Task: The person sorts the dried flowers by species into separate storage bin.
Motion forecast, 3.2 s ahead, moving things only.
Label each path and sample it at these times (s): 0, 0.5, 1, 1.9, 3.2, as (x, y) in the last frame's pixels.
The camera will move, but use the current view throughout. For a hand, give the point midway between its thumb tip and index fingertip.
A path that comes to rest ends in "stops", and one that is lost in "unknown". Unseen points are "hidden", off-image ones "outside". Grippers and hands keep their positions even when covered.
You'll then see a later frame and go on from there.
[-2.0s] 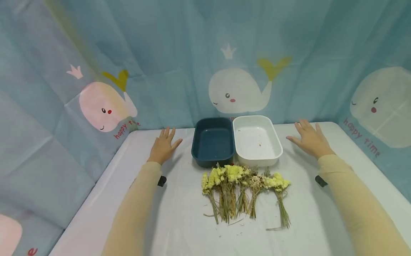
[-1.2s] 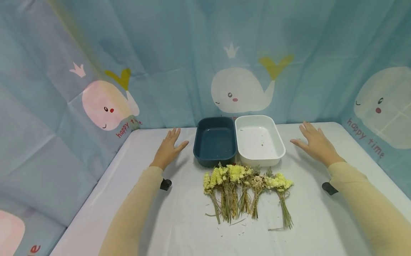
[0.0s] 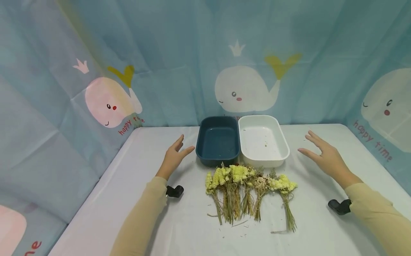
left hand: (181, 140) (184, 142) (191, 145) stops
right hand: (298, 142) (298, 147) (296, 161) (292, 183) (283, 205)

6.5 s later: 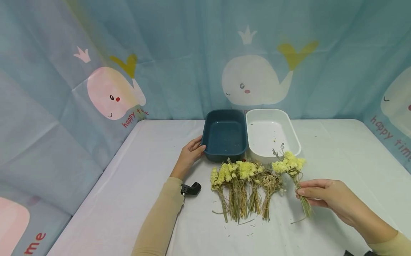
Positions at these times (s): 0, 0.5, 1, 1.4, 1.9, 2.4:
yellow dried flower bunch: (295, 178) (284, 162) (279, 149) (275, 138) (270, 128) (270, 124)
right hand: (294, 191) (282, 173) unknown

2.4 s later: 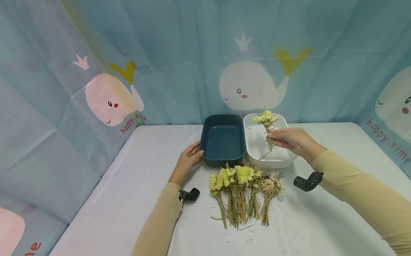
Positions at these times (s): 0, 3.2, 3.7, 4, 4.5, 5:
yellow dried flower bunch: (267, 127) hidden (259, 142) stops

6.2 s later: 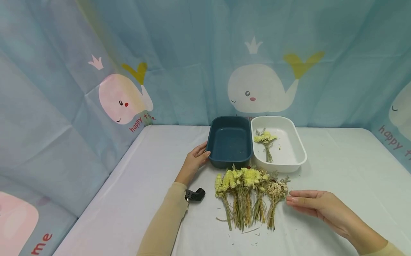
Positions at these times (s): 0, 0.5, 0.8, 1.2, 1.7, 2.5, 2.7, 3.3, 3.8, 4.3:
cream-white dried flower bunch: (274, 201) (274, 201) (274, 201) (274, 201) (273, 199) (273, 197) (274, 198) (284, 201) (283, 196) (264, 178)
right hand: (286, 199) (280, 210) (276, 212) (272, 211) (270, 206) (267, 204) (269, 205) (279, 209) (278, 204) (261, 183)

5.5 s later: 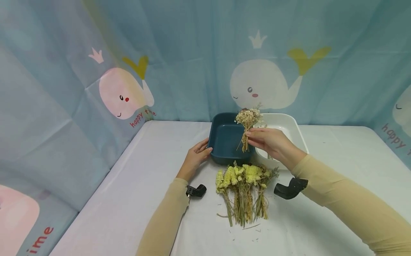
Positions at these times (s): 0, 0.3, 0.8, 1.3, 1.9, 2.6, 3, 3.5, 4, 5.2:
cream-white dried flower bunch: (247, 127) (240, 125) (231, 127) (226, 130) (226, 138) (225, 143) stops
right hand: (245, 131) (235, 128) (226, 131) (220, 133) (220, 142) (219, 148) (220, 148) (222, 145) (225, 139) (244, 181)

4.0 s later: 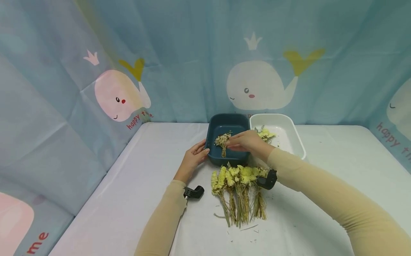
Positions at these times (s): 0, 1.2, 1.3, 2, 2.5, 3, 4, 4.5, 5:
yellow dried flower bunch: (238, 189) (238, 189) (238, 189) (238, 189) (238, 189) (238, 190) (241, 186) (250, 172) (260, 159)
right hand: (222, 140) (242, 182) (241, 184) (236, 191) (233, 192) (232, 193) (236, 190) (246, 175) (256, 162)

